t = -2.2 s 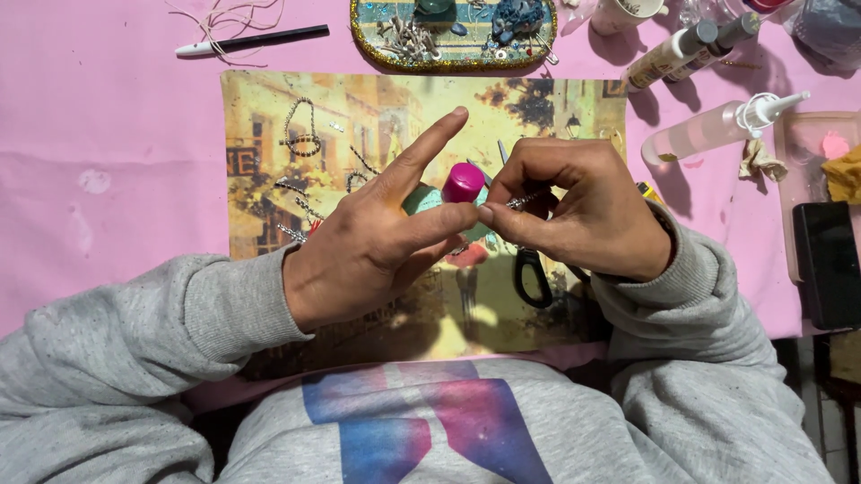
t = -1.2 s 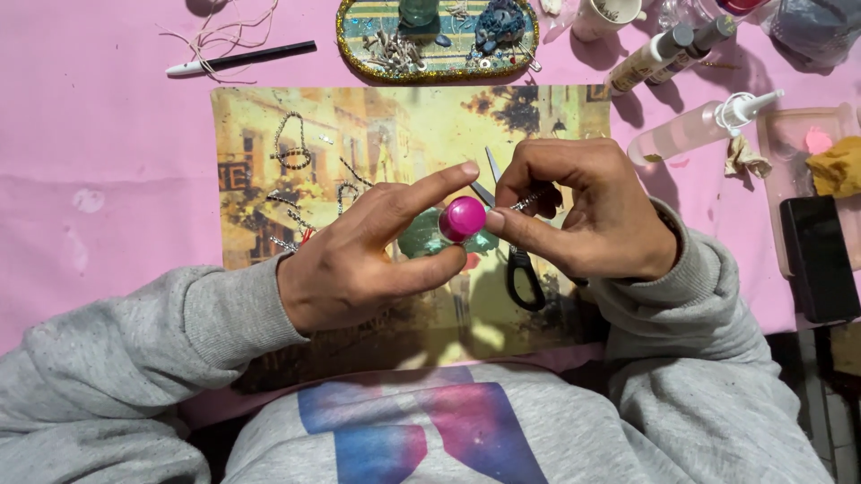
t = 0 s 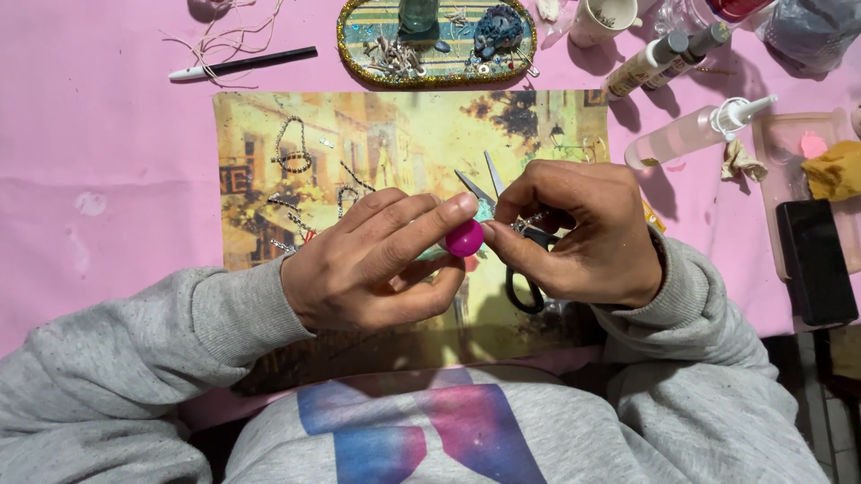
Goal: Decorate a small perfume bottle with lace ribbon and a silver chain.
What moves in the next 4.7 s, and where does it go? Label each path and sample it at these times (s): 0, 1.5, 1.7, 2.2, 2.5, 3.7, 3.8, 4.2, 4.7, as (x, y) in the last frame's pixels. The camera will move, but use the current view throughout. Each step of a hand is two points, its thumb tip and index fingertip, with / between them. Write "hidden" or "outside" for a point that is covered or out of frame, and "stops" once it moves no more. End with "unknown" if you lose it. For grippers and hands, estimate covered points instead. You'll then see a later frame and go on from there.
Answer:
lace-trimmed perfume bottle with pink cap: (455, 239) (452, 265) (449, 269) (442, 273) (448, 270) (450, 265) (450, 266) (448, 252) (450, 253)
silver rhinestone chain: (519, 225) (481, 211) (469, 253) (465, 253) (493, 228) (500, 219) (497, 219) (504, 221) (506, 224)
left hand: (445, 261)/(448, 265) (439, 297)/(450, 270) (435, 298)/(442, 267) (416, 310)/(429, 269) (434, 301)/(441, 276) (434, 294)/(444, 276) (433, 297)/(443, 279) (432, 283)/(442, 268) (429, 283)/(445, 276)
right hand: (490, 228)/(510, 219) (473, 230)/(468, 216) (476, 234)/(471, 214) (474, 244)/(466, 231) (485, 252)/(485, 239) (485, 247)/(491, 240) (484, 247)/(489, 241) (493, 242)/(499, 235) (485, 251)/(499, 246)

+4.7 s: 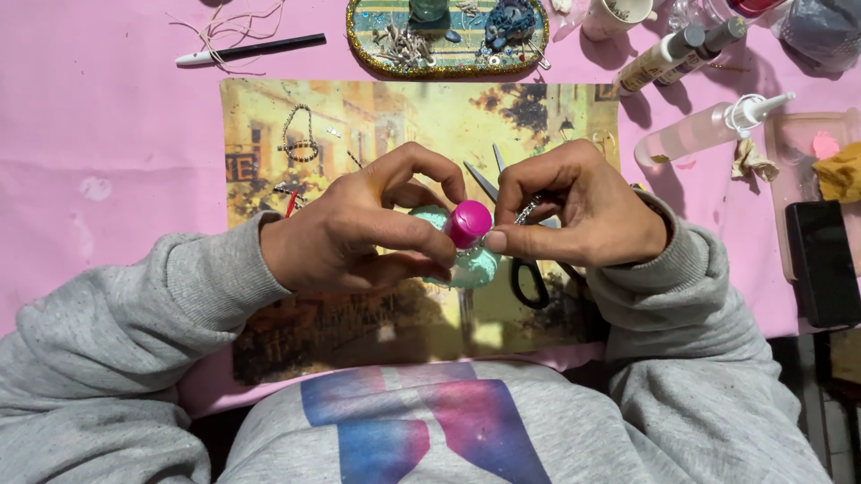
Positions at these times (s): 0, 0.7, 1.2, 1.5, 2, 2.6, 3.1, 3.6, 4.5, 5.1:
lace-trimmed perfume bottle with pink cap: (459, 246) (454, 261) (446, 270) (435, 274) (430, 276) (445, 257) (396, 271) (400, 280) (439, 209) (441, 202)
silver rhinestone chain: (517, 218) (490, 214) (466, 259) (461, 253) (459, 253) (472, 233) (438, 252) (443, 266) (497, 223) (505, 217)
left hand: (438, 276)/(454, 268) (434, 291)/(443, 276) (420, 298)/(430, 269) (397, 290)/(407, 257) (396, 287)/(404, 258) (414, 289)/(422, 252) (338, 277)/(353, 237) (350, 285)/(362, 244) (433, 255)/(433, 223) (443, 240)/(447, 218)
right hand: (495, 245)/(509, 240) (484, 252)/(477, 239) (478, 252)/(464, 236) (473, 251)/(450, 234) (469, 255)/(440, 241) (491, 222)/(478, 219) (460, 259)/(461, 263) (465, 264)/(450, 259) (522, 213)/(503, 152) (460, 243)/(489, 146)

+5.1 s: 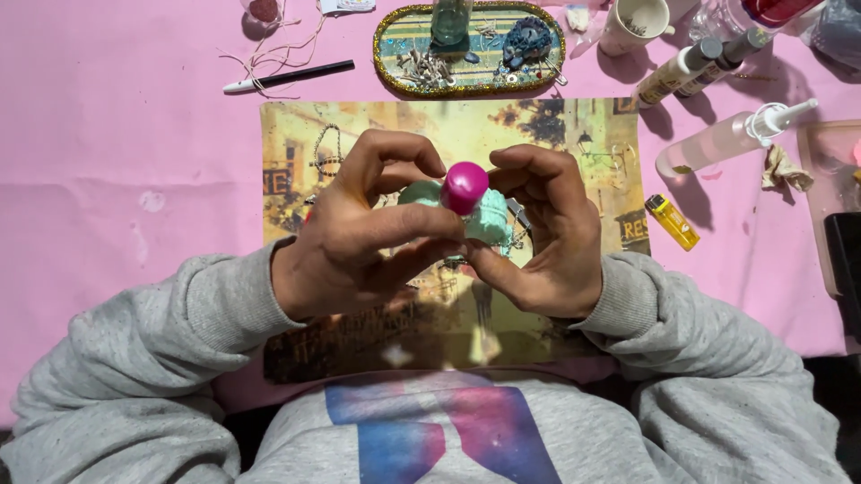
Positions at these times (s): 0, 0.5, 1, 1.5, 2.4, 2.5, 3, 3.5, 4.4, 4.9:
lace-trimmed perfume bottle with pink cap: (457, 211) (465, 211) (456, 218) (455, 224) (461, 221) (455, 229) (444, 224) (438, 241) (435, 237) (426, 224)
silver rhinestone chain: (519, 226) (520, 227) (487, 212) (470, 207) (475, 218) (479, 221) (501, 234) (474, 255) (492, 222) (461, 226)
left hand: (459, 248)/(462, 226) (472, 266)/(427, 157) (460, 245)/(425, 161) (459, 245)/(425, 163) (445, 245)/(464, 182) (435, 250)/(460, 189) (420, 217)/(475, 185) (414, 246)/(483, 198) (415, 210)/(478, 220) (405, 190)/(476, 207)
right hand: (477, 251)/(505, 157) (477, 247)/(529, 168) (483, 293)/(513, 211) (464, 298)/(482, 211) (506, 183)/(474, 186) (514, 174)/(476, 186) (491, 250)/(482, 237) (490, 252)/(487, 248) (469, 236)/(491, 203) (481, 226)/(493, 221)

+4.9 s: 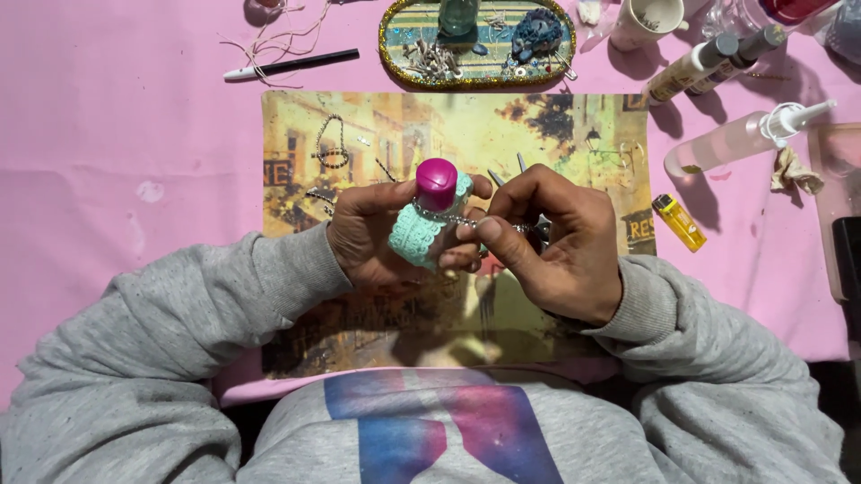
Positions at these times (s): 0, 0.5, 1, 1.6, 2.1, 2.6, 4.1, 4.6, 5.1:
lace-trimmed perfume bottle with pink cap: (429, 219) (438, 234) (462, 227) (459, 215) (457, 209) (452, 208) (453, 223) stops
silver rhinestone chain: (465, 222) (482, 230) (517, 240) (458, 210) (486, 225) (464, 220) (481, 235) (478, 226) (522, 220)
left hand: (409, 184)/(480, 203) (419, 190)/(488, 211) (412, 157)/(471, 184) (467, 242)/(449, 169) (465, 228)/(435, 158) (460, 223)/(430, 156) (459, 240)/(432, 171) (458, 241)/(432, 169) (453, 244)/(425, 165)
right hand: (486, 222)/(498, 217) (461, 259)/(473, 168) (466, 268)/(472, 206) (464, 251)/(468, 188) (492, 246)/(518, 220) (474, 244)/(485, 237) (496, 230)/(508, 215) stops

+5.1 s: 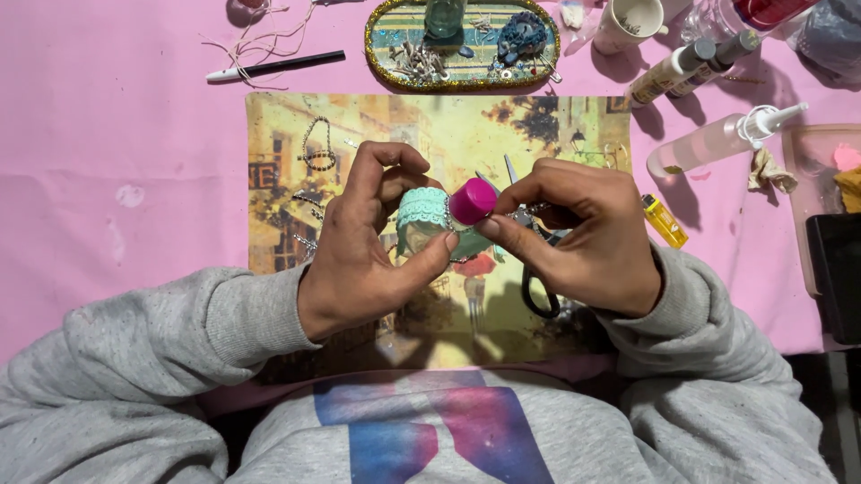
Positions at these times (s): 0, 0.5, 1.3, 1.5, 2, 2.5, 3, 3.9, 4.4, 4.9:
lace-trimmed perfume bottle with pink cap: (447, 226) (443, 227) (455, 226) (454, 226) (458, 245) (427, 266) (427, 279) (428, 279) (429, 278) (428, 272)
silver rhinestone chain: (518, 219) (515, 206) (527, 204) (528, 207) (518, 207) (496, 251) (489, 264) (481, 250) (483, 249) (490, 246)
left hand: (448, 244)/(419, 165) (446, 244)/(414, 161) (442, 244)/(437, 154) (441, 244)/(437, 157) (438, 264)/(454, 173) (401, 281)/(452, 206) (397, 298)/(448, 233) (402, 295)/(452, 238) (405, 291)/(449, 236) (405, 287)/(448, 226)
right hand: (488, 227)/(502, 210) (492, 221)/(494, 207) (511, 227)/(513, 221) (510, 232)/(515, 224) (494, 233)/(499, 226) (478, 276)/(480, 271) (475, 287)/(481, 274) (468, 276)/(476, 253) (462, 275)/(472, 251) (455, 269)/(468, 253)

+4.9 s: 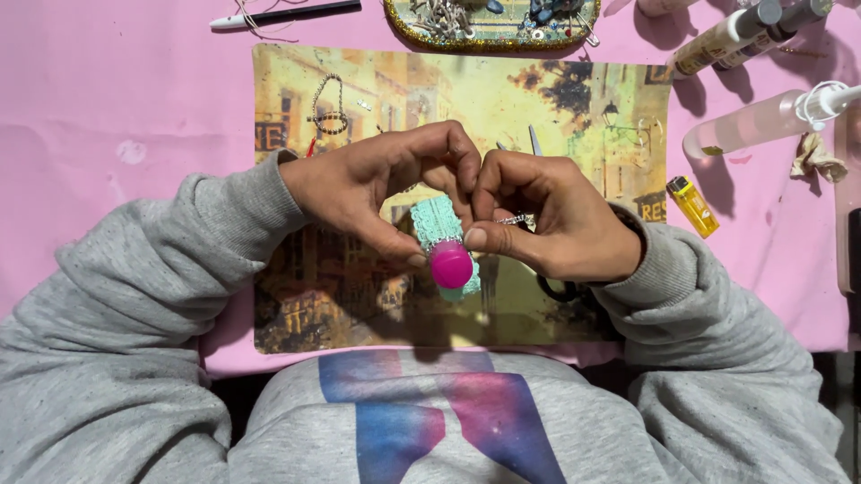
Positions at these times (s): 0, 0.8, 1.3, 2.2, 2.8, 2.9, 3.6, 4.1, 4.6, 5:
lace-trimmed perfume bottle with pink cap: (444, 245) (483, 203) (477, 159) (461, 144) (477, 184) (471, 181) (480, 152) (482, 194) (469, 209) (462, 189)
silver rhinestone chain: (509, 222) (498, 190) (539, 120) (616, 139) (586, 167) (579, 173) (579, 173) (579, 173) (579, 173) hidden
clear glue bottle with white nozzle: (761, 124) (761, 124) (761, 124) (761, 124) (761, 124) (761, 124) (761, 132) (813, 110) (719, 154) (619, 200)
left hand: (420, 259)/(468, 197) (463, 206)/(479, 141) (468, 193)/(449, 98) (461, 172)/(457, 157) (471, 217)/(468, 183) (481, 213)/(458, 143) (478, 183)/(453, 103) (478, 214)/(468, 201) (478, 244)/(466, 243) (443, 225)/(460, 225)
right hand: (472, 243)/(487, 227) (511, 178)/(487, 158) (567, 119)/(559, 109) (701, 162)/(731, 136) (567, 174)/(576, 119) (666, 160)/(728, 100) (716, 149)/(777, 127) (783, 151)/(793, 115) unknown

